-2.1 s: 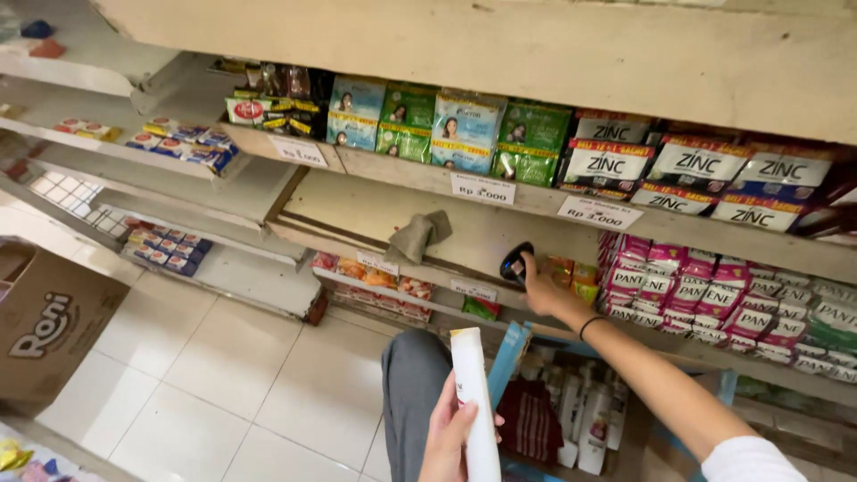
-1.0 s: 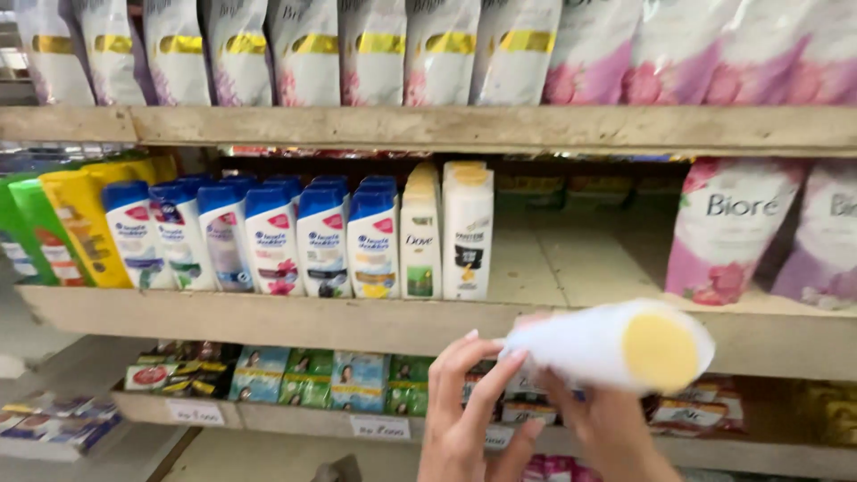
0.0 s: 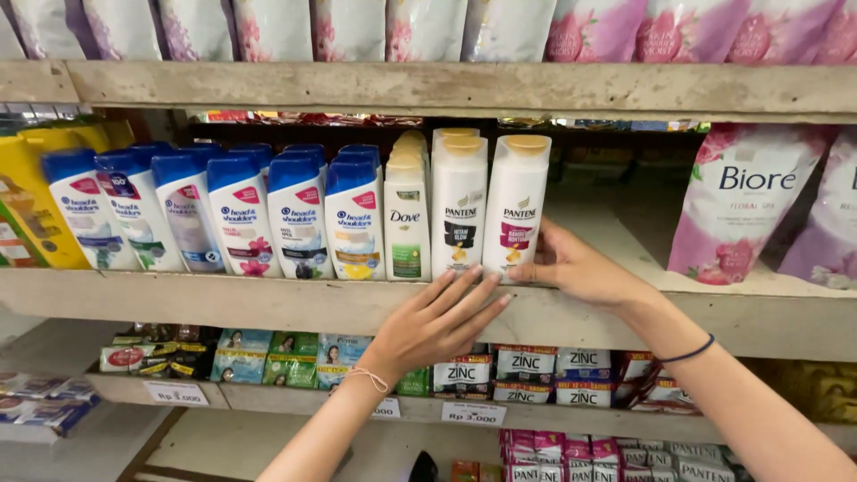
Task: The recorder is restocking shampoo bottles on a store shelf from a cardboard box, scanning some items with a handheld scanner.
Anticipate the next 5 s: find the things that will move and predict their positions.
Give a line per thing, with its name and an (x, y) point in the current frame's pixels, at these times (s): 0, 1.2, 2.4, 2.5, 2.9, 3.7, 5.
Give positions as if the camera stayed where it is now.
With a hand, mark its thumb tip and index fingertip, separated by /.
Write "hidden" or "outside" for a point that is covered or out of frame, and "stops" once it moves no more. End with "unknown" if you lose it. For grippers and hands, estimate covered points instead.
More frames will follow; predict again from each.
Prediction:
left hand: (477, 325)/(505, 292) outside outside outside outside outside outside
right hand: (511, 273)/(500, 224) outside outside outside outside outside outside

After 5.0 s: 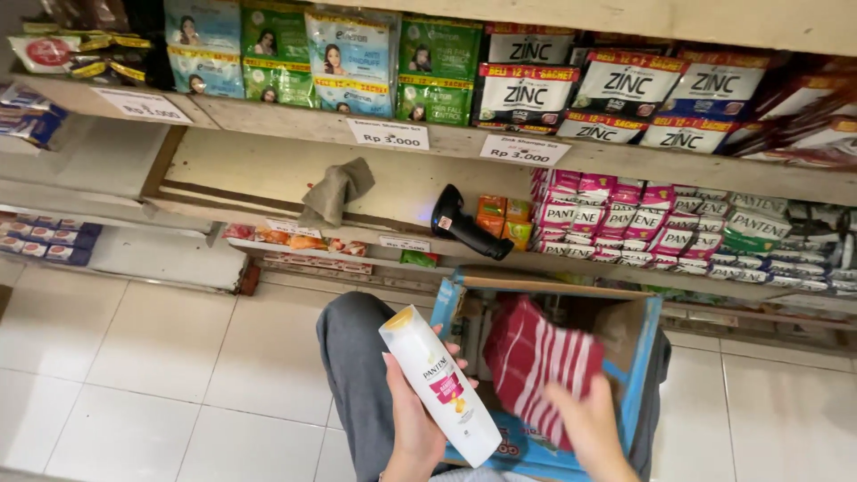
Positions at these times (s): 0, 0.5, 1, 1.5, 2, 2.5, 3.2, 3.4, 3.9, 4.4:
white Pantene bottle with pink label: (441, 386) (452, 373) (463, 361) (474, 349) (497, 344) (505, 349) (516, 356) (499, 351) hidden hidden
red striped cloth: (540, 368) (455, 398) (455, 382) (476, 386) (500, 355) (542, 337) (533, 363) (519, 366) (548, 358) (529, 354)
right hand: (546, 382)/(551, 360) (486, 434)/(495, 389) (442, 442)/(437, 381) (472, 440)/(460, 398) (485, 405)/(491, 365) (529, 381)/(546, 335) (521, 408)/(526, 366) (504, 407)/(507, 372) (531, 396)/(543, 361) (515, 403)/(527, 359)

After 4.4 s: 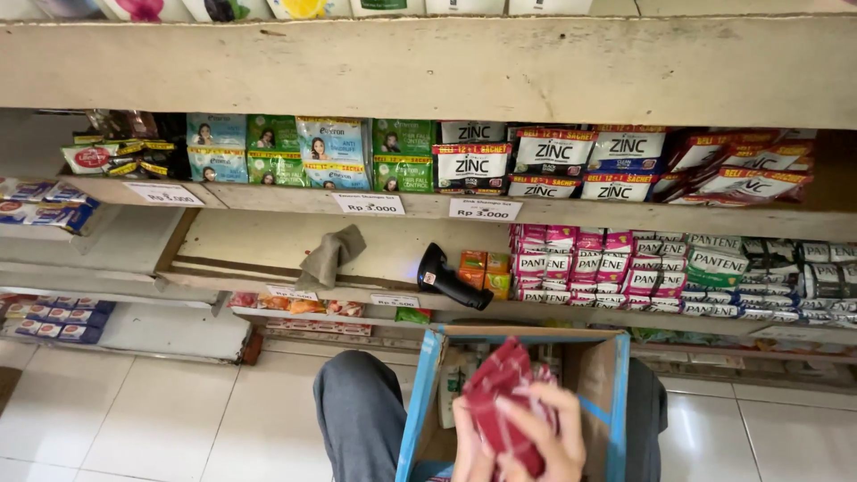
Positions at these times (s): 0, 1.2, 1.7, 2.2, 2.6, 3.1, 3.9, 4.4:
white Pantene bottle with pink label: hidden (477, 424) (495, 429) (442, 407) (437, 419) (445, 415) (458, 406) (463, 402)
red striped cloth: (509, 402) (512, 448) (535, 431) (533, 455) (517, 444) (512, 440) stops
left hand: (492, 431)/(488, 386) (461, 415)/(457, 373) (502, 465)/(495, 391) (397, 395)/(407, 353) (363, 391)/(413, 352) (378, 379)/(426, 349) (425, 395)/(456, 360) (438, 397)/(462, 364)
right hand: (499, 452)/(506, 406) (498, 473)/(536, 451) (505, 476)/(519, 462) outside/(536, 463) (512, 469)/(514, 438) (498, 479)/(514, 438) (485, 477)/(498, 456) (485, 478)/(519, 444)

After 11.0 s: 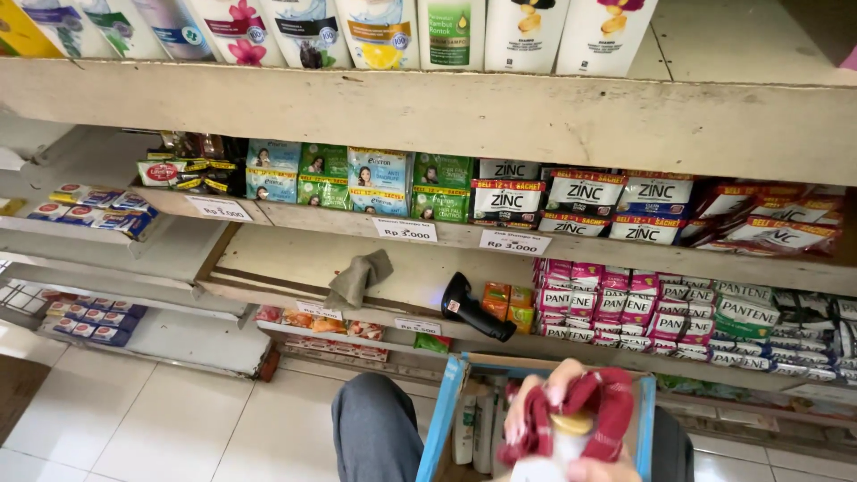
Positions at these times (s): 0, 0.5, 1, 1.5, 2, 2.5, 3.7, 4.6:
white Pantene bottle with pink label: (556, 453) (538, 420) (483, 429) (443, 446) (524, 451) outside hidden (438, 438)
red striped cloth: (578, 408) (550, 442) (534, 462) (539, 454) (544, 419) (544, 425) (485, 450) (554, 371)

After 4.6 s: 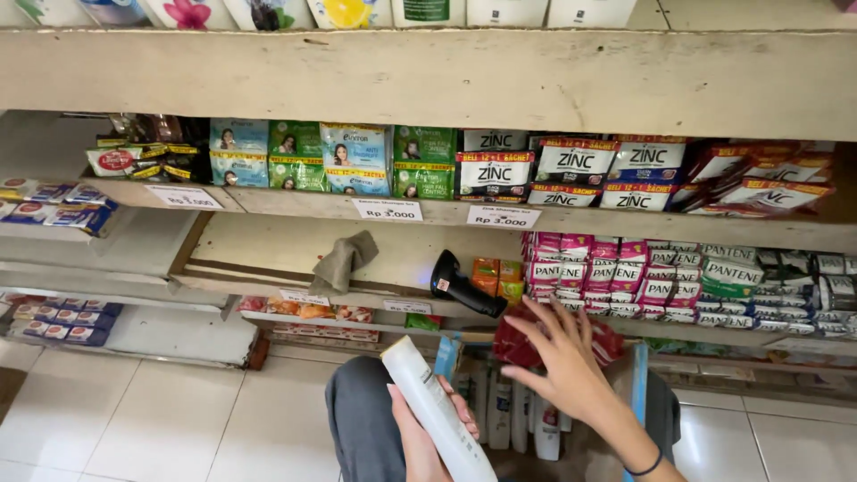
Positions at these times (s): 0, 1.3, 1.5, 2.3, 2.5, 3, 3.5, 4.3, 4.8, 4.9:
white Pantene bottle with pink label: (437, 412) (392, 424) (394, 425) (420, 397) (425, 391) (415, 385) (528, 364) outside outside outside
black handheld barcode scanner: (459, 287) (519, 443) (523, 460) (443, 275) (438, 273) (433, 276) (433, 276) hidden hidden hidden
red striped cloth: (552, 340) (519, 344) (519, 344) (519, 344) (519, 344) (519, 344) (519, 344) hidden hidden hidden
left hand: (389, 383)/(446, 388) (350, 376)/(412, 376) (352, 376)/(415, 375) (408, 380)/(401, 359) (433, 386)/(399, 354) (433, 377)/(393, 349) (546, 395)/(493, 339) (606, 117)/(692, 10) (610, 87)/outside (611, 89)/outside
right hand: (506, 371)/(508, 316) (565, 463)/(517, 425) (587, 456)/(537, 442) (450, 299)/(455, 268) (450, 297)/(445, 258) (437, 328)/(426, 303) (505, 399)/(495, 323) outside outside outside

